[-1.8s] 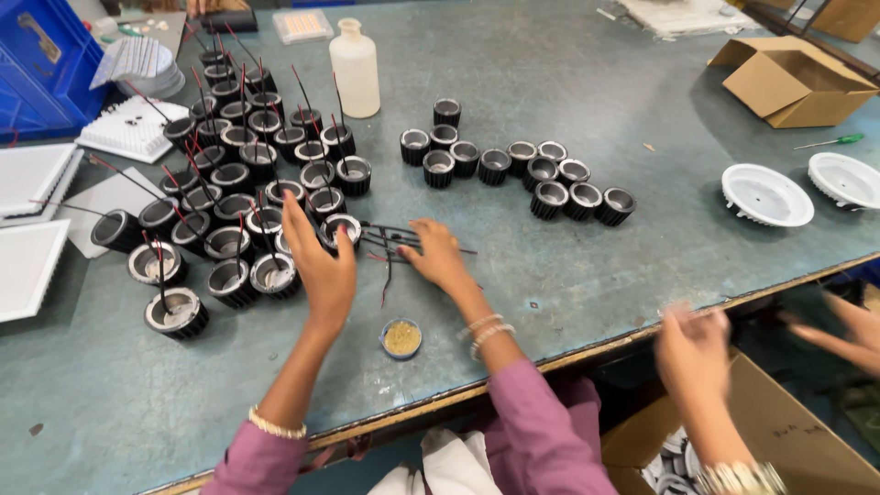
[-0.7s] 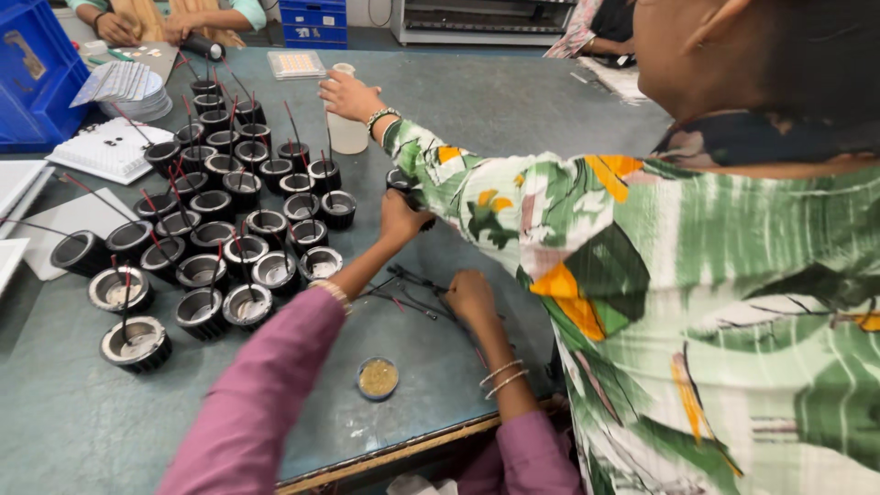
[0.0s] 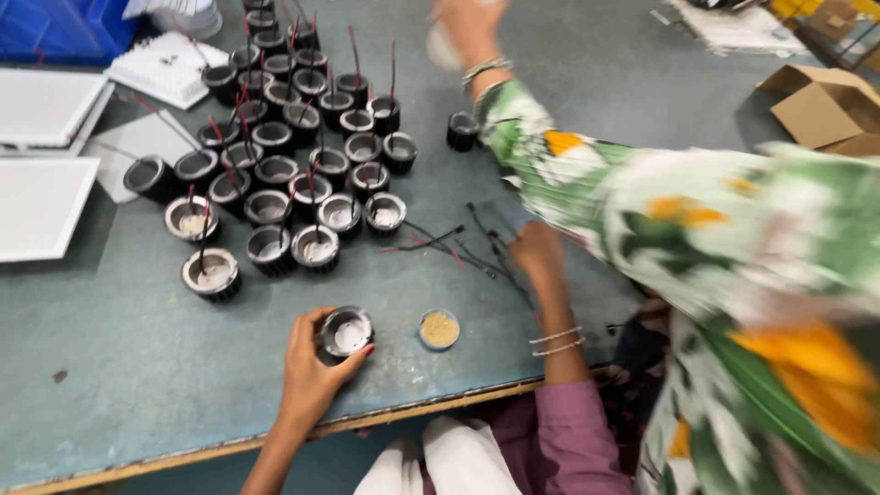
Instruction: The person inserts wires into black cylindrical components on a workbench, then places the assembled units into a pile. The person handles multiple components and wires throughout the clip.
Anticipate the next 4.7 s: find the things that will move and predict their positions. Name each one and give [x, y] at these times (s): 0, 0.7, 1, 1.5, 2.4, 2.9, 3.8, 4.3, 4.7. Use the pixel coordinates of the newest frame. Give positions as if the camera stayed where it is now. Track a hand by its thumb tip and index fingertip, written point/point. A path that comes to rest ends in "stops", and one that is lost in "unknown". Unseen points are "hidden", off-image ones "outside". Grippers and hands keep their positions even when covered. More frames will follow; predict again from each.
black finned cylindrical housing: [346, 334] [356, 331] [362, 333] [348, 328] [403, 380] [401, 371] [417, 379] [408, 371] hidden
black and red connector wire: hidden [462, 282] [456, 283] [513, 287] [477, 328] [447, 343] [507, 372] [536, 386] [600, 367]
left hand: [369, 349]/[334, 311] [380, 357]/[349, 307] [386, 358]/[351, 305] [364, 345]/[330, 310] [429, 411]/[392, 339] [419, 403]/[394, 355] [421, 420]/[403, 369] [419, 399]/[423, 350] [409, 394]/[412, 345]
right hand: [513, 244]/[523, 241] [450, 315]/[454, 308] [445, 318]/[451, 309] [479, 312]/[477, 308] [453, 358]/[446, 349] [437, 374]/[437, 364] [442, 401]/[436, 390] [484, 402]/[470, 383] [528, 389]/[526, 345]

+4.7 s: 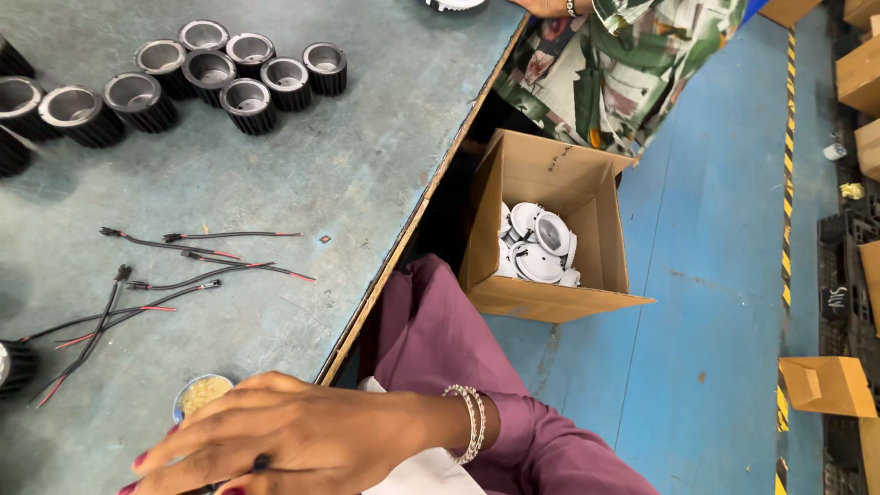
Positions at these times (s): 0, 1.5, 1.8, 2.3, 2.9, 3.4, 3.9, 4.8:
black finned cylindrical housing: [249, 106] [249, 106] [249, 106] [214, 161] outside outside outside outside
black and red connector wire: [231, 477] outside outside outside stops
black and red connector wire: hidden hidden hidden [168, 284] [186, 261] [198, 258] [224, 228] [195, 334]
left hand: [246, 488]/[201, 451] [15, 375]/[105, 340] [21, 367]/[105, 348] [72, 359]/[82, 335] [80, 371]/outside [87, 366]/outside [89, 364]/outside [96, 362]/[7, 352]
right hand: outside/[188, 471] [8, 267]/[9, 265] outside [227, 166]/[232, 153] [212, 274]/[204, 267] [237, 290]/[234, 282] [242, 261]/[234, 267] [192, 383]/[188, 345]

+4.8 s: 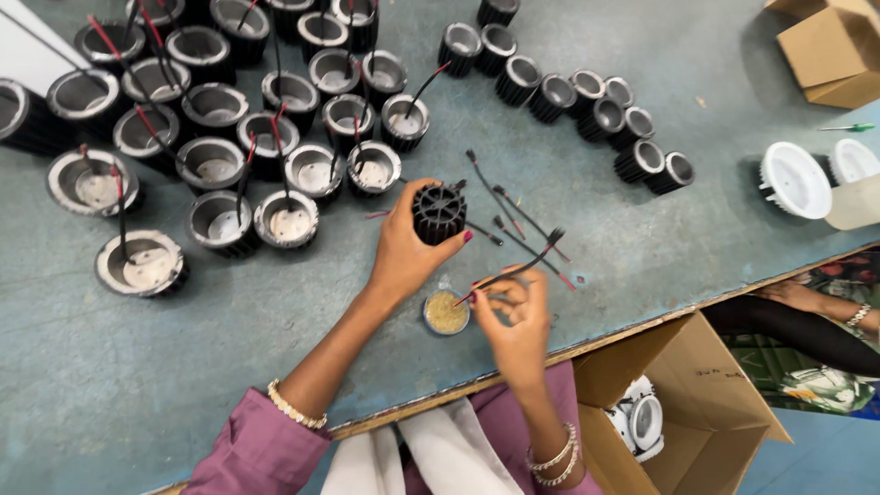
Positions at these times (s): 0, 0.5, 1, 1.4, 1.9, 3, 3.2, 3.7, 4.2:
black finned cylindrical housing: [439, 213] [460, 218] [463, 220] [476, 233] [465, 224] [465, 238] [481, 255] [493, 268] [492, 273]
black and red connector wire: [514, 269] [484, 296] [543, 278] [582, 270] [531, 294] [584, 276] [596, 289] [568, 305] [554, 297]
left hand: [466, 236]/[437, 188] [468, 241]/[441, 191] [470, 244]/[442, 193] [478, 257]/[460, 204] [476, 250]/[454, 197] [479, 263]/[466, 206] [482, 276]/[485, 222] [485, 283]/[493, 227] [485, 286]/[495, 229]
right hand: [479, 294]/[503, 271] [462, 306]/[466, 292] [500, 288]/[502, 275] [555, 276]/[551, 263] [494, 299]/[492, 288] [564, 279]/[560, 270] [558, 284]/[562, 273] [527, 276]/[534, 266] [518, 268]/[523, 260]

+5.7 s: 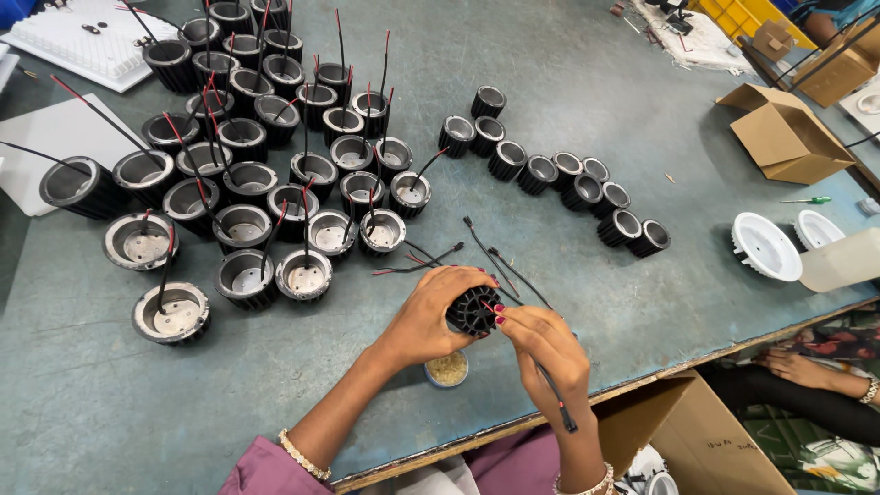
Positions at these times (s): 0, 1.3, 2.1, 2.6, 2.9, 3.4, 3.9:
black finned cylindrical housing: [473, 311] [473, 316] [480, 321] [480, 327] [485, 332] [476, 316] [453, 292]
black and red connector wire: [539, 368] [524, 356] [521, 258] [491, 250] [491, 266] [488, 276] [457, 325]
left hand: [484, 334]/[491, 285] [482, 339]/[490, 289] [480, 352]/[495, 294] [468, 339]/[501, 302] [472, 337]/[506, 304] [453, 280]/[502, 285] [437, 260]/[471, 246]
right hand: [512, 328]/[506, 320] [491, 332]/[488, 309] [495, 279]/[463, 262] [499, 251]/[483, 205] [490, 247]/[478, 214] [495, 253]/[489, 263] [513, 270]/[506, 250]

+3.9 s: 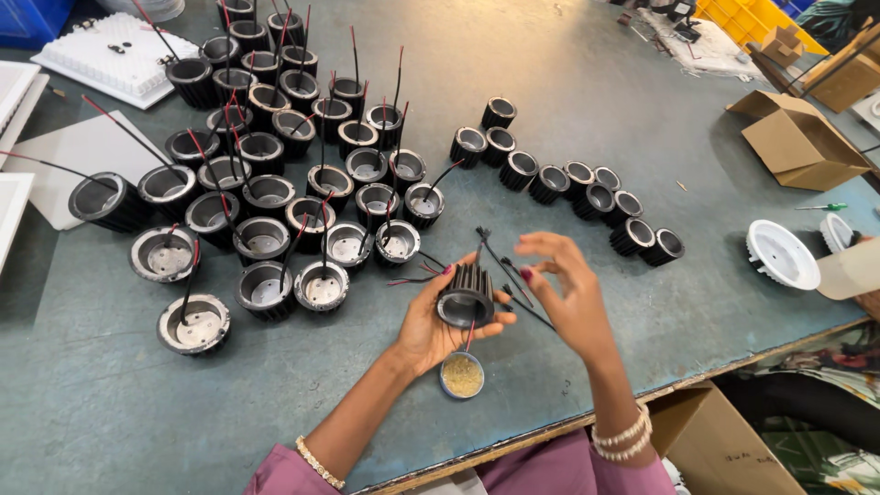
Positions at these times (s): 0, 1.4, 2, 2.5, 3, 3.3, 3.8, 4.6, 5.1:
black finned cylindrical housing: [466, 297] [458, 298] [430, 154] stops
black finned cylindrical housing: [467, 146] [467, 146] [470, 144] [471, 143] [470, 283] [412, 262] stops
black and red connector wire: [470, 330] [482, 275] [449, 136] [447, 140] [445, 148] stops
black and red connector wire: hidden hidden hidden hidden hidden hidden [487, 290] [543, 303] [542, 299]
left hand: [448, 267]/[482, 252] [436, 257]/[484, 278] [426, 257]/[469, 279] [427, 261]/[454, 274] [496, 297]/[456, 245] [450, 265]/[408, 235] [444, 264]/[402, 238] [447, 263]/[408, 242] [447, 264]/[410, 241]
right hand: [524, 276]/[517, 256] [505, 237]/[501, 239] [462, 119]/[458, 121] [480, 170]/[478, 150] [513, 276]/[505, 280] [468, 271]/[458, 255] [509, 299]/[511, 290] [558, 304]/[557, 297] [538, 306]/[534, 298]

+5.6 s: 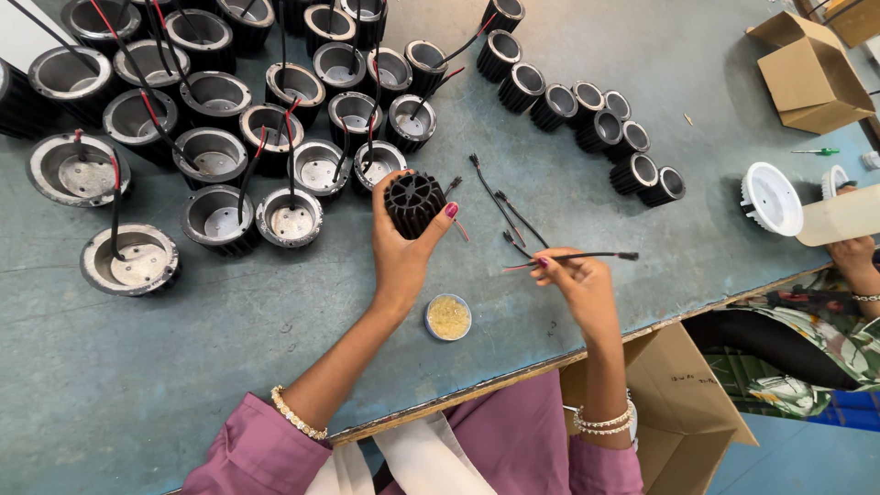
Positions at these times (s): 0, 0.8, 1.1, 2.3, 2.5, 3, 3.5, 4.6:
black finned cylindrical housing: [414, 203] [420, 211] [427, 215] [431, 216] [440, 221] [468, 245] [480, 258] [480, 264]
black and red connector wire: [577, 256] [564, 273] [558, 281] [535, 283] [553, 276] [612, 305] [562, 308] [541, 267]
left hand: [453, 210]/[411, 177] [457, 219]/[418, 183] [464, 228]/[426, 186] [468, 232]/[432, 186] [471, 238]/[440, 190] [483, 269]/[477, 215] [491, 284]/[494, 230] [497, 294]/[494, 235]
right hand: [547, 260]/[538, 253] [562, 275]/[568, 273] [539, 294]/[539, 287] [514, 293]/[515, 283] [546, 285]/[545, 277] [586, 297]/[605, 289] [528, 291]/[545, 283] [505, 271]/[508, 255]

